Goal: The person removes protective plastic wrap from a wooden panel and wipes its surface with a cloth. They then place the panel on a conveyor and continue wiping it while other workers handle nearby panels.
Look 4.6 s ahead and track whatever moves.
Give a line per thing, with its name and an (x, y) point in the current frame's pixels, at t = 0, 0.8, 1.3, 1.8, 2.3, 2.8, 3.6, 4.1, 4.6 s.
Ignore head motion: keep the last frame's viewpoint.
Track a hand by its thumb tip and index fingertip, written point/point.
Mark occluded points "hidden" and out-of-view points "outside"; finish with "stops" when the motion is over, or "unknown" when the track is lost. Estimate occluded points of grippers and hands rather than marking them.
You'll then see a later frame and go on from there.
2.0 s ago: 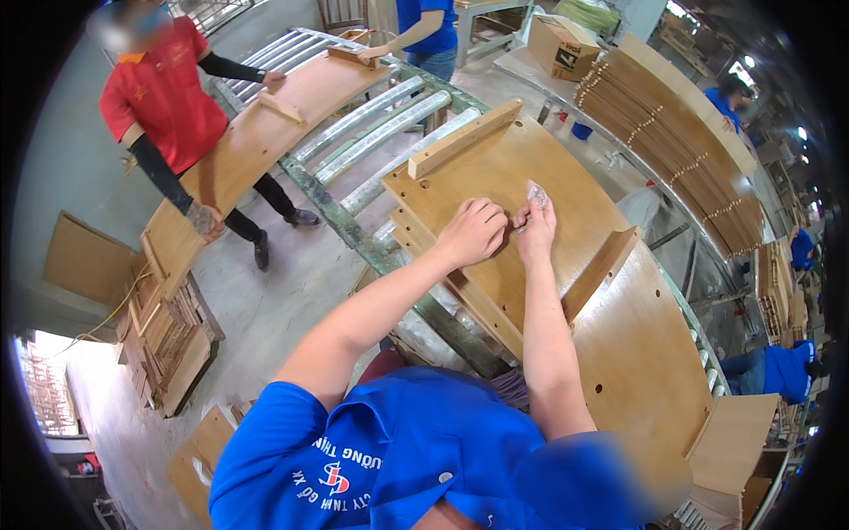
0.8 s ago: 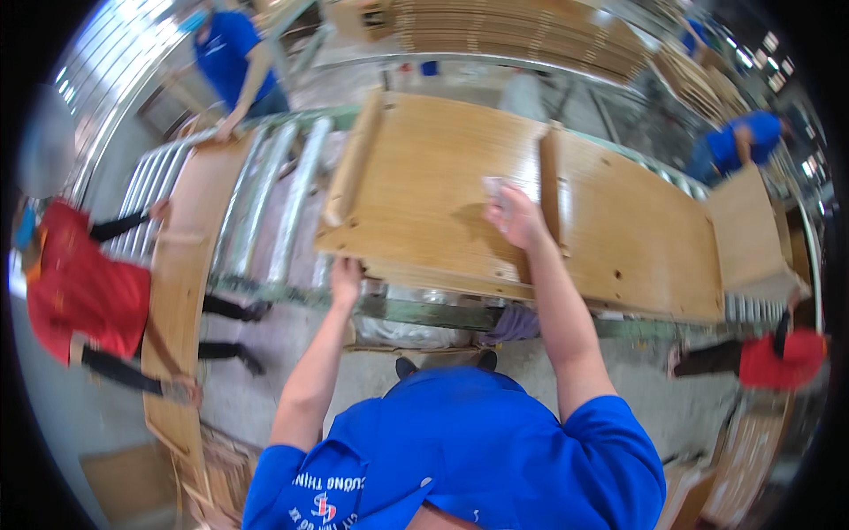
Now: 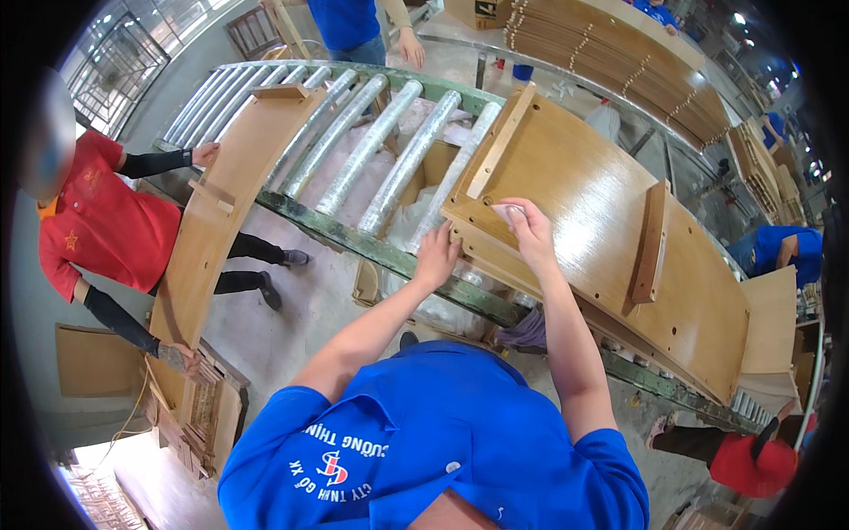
small folded wiping cloth: (507, 212) (467, 201) (487, 214) (508, 229) (580, 279) (599, 296) (644, 327) (669, 351) (676, 357)
left hand: (457, 241)/(449, 221) (383, 351)/(383, 348) (404, 354)/(407, 355) (411, 380)/(411, 381) (422, 379)/(421, 380) (424, 366)/(423, 368) (447, 370)/(444, 372) (469, 371)/(464, 373) (481, 375)/(476, 377)
right hand: (511, 210)/(503, 204) (467, 203)/(468, 198) (489, 216)/(491, 211) (511, 230)/(509, 225) (584, 279)/(583, 275) (605, 296)/(605, 295) (650, 327)/(647, 324) (675, 351)/(673, 351) (679, 356)/(676, 356)

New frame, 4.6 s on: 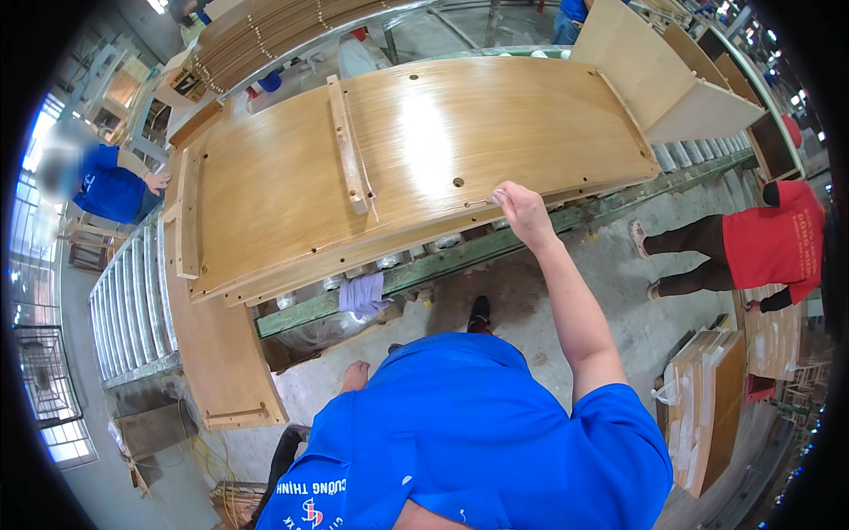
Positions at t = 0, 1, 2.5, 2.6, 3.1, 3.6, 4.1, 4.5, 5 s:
small folded wiping cloth: (497, 196) (588, 180) (654, 168) (658, 169) (578, 211) (532, 306) (610, 344) (686, 388) (706, 419)
left hand: (368, 359)/(372, 362) (410, 325)/(412, 328) (424, 321)/(421, 321) (430, 315)/(426, 316) (501, 260)/(500, 259) (523, 324)/(523, 325) (594, 361)/(588, 363) (676, 392)/(668, 390) (702, 425)/(694, 426)
right hand: (499, 192)/(499, 194) (592, 175)/(591, 178) (657, 164)/(657, 168) (661, 165)/(662, 169) (585, 215)/(581, 211) (540, 309)/(539, 303) (612, 361)/(613, 347) (681, 398)/(682, 393) (705, 427)/(705, 419)

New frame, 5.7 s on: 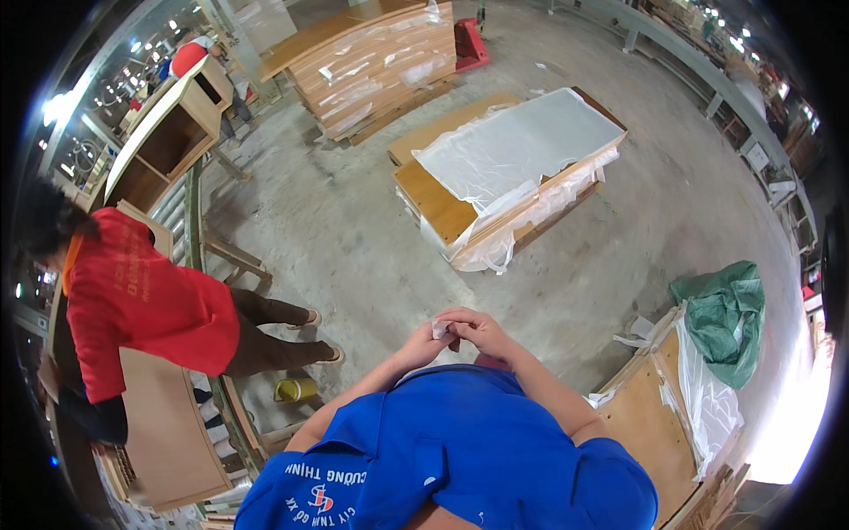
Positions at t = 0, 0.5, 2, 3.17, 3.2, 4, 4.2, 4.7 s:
small folded wiping cloth: (439, 327) (359, 299) (414, 285) (497, 310) (499, 311) (456, 294) (430, 283) (352, 244)
white protective wrap sheet: (517, 152) (510, 143) (517, 155) (515, 155) (513, 156) (511, 156) (506, 156) (527, 136)
left hand: (457, 332)/(459, 337) (368, 286)/(377, 294) (419, 271)/(425, 281) (491, 299)/(503, 306) (492, 301)/(506, 307) (452, 281)/(466, 294) (429, 270)/(440, 282) (354, 234)/(359, 249)
right hand: (454, 325)/(442, 325) (467, 216)/(471, 216) (521, 239)/(518, 232) (432, 151)/(436, 141) (430, 152)/(434, 142) (424, 154)/(423, 154) (422, 160)/(420, 159) (486, 144)/(494, 132)

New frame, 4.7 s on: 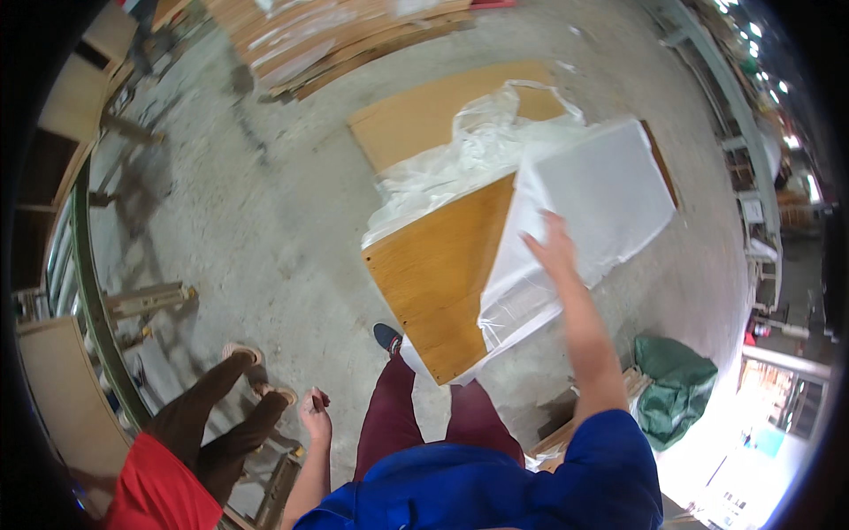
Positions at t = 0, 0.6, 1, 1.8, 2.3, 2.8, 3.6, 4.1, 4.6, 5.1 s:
small folded wiping cloth: (314, 403) (369, 338) (427, 346) (328, 244) (338, 234) (336, 238) (337, 237) (417, 238) (560, 477) hidden
white protective wrap sheet: (584, 219) (598, 437) (515, 440) (452, 425) (407, 394) (388, 373) outside (436, 460) (513, 475) (577, 474)
glossy brown wooden panel: (444, 265) (444, 265) (444, 265) (444, 265) (490, 267) (504, 250) (527, 240) (554, 231) stops
left hand: (313, 387)/(324, 403) (379, 326)/(379, 343) (451, 343)/(447, 354) (348, 241)/(351, 251) (357, 235)/(360, 249) (355, 238)/(351, 253) (358, 235)/(359, 251) (448, 239)/(444, 239) (558, 489)/(548, 494) (609, 482)/(599, 484)
right hand: (527, 234)/(545, 211) (593, 471)/(610, 463) (585, 462)/(608, 457) (472, 444)/(470, 441) (464, 368)/(448, 368) (449, 374)/(432, 370) outside (480, 450)/(472, 453) (566, 484)/(566, 476) (594, 486)/(592, 469)

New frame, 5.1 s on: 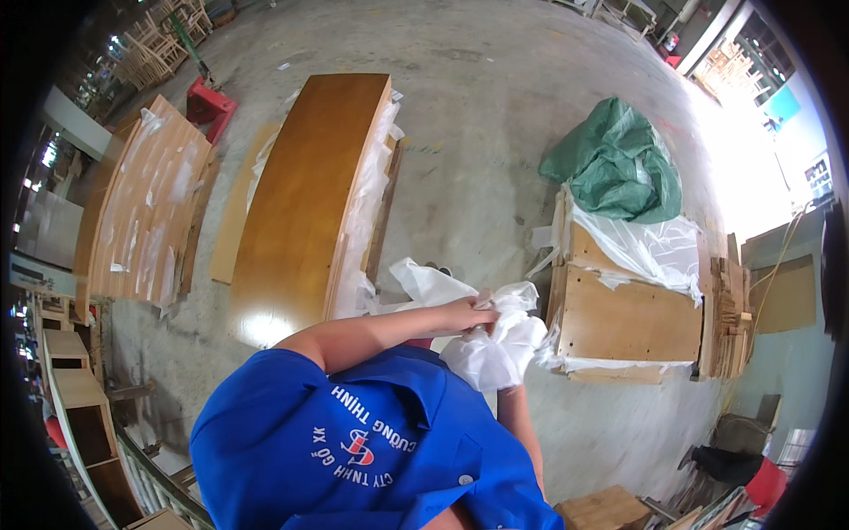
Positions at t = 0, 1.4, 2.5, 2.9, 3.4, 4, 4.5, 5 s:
small folded wiping cloth: hidden (507, 92) (538, 102) (549, 118) (583, 136) hidden hidden (586, 62)
white protective wrap sheet: (494, 338) (652, 168) (640, 165) stops
torn white plastic wrap: (643, 248) (643, 248) (643, 248) (643, 248) (641, 245) (653, 233) (634, 220) (648, 222)
left hand: (500, 317)/(491, 330) (518, 98)/(514, 107) (542, 113)/(538, 116) (554, 127)/(545, 130) (589, 145)/(583, 147) (573, 95)/(565, 93) (579, 54)/(569, 56) (595, 65)/(585, 68)
right hand: (506, 334)/(487, 321) (668, 144)/(667, 146) (564, 224)/(554, 236) (559, 221)/(553, 223) (620, 268)/(615, 276) (641, 250)/(634, 253) (542, 269)/(535, 271) (631, 263)/(624, 272)

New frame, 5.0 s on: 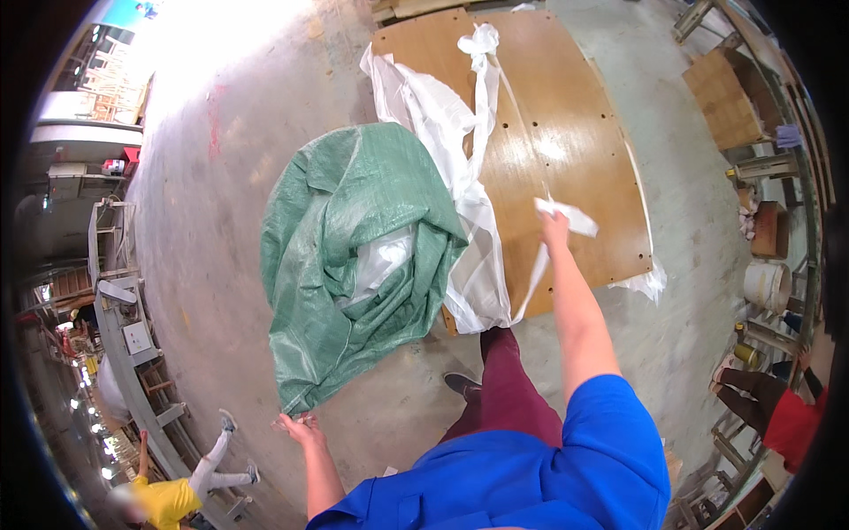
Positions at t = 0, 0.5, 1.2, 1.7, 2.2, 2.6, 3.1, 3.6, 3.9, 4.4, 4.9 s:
small folded wiping cloth: (281, 423) (230, 491) (252, 462) (192, 472) (213, 492) (207, 494) (233, 481) (241, 496) (268, 510) (364, 511) hidden
green woven sack: (356, 252) (349, 251) (354, 272) (333, 284) (342, 279) (337, 283) (339, 287) stops
torn white plastic wrap: (464, 199) (446, 138) (540, 250) (532, 259) (485, 213) (488, 257) (505, 277) (504, 268) (536, 314) (501, 418) (443, 499)
left hand: (274, 413)/(282, 409) (220, 473)/(228, 461) (245, 442)/(251, 431) (177, 451)/(180, 436) (204, 474)/(209, 462) (198, 476)/(203, 464) (223, 462)/(229, 450) (235, 481)/(241, 468) (261, 493)/(265, 481) (365, 502)/(371, 484) (395, 526)/(413, 519)
right hand: (539, 211)/(546, 211) (438, 180)/(458, 170) (661, 356)/(664, 351) (529, 232)/(557, 222) (439, 210)/(470, 184) (452, 272)/(455, 263) (524, 278)/(547, 251) (443, 243)/(453, 237) (553, 337)/(554, 331) (522, 425)/(510, 414) outside

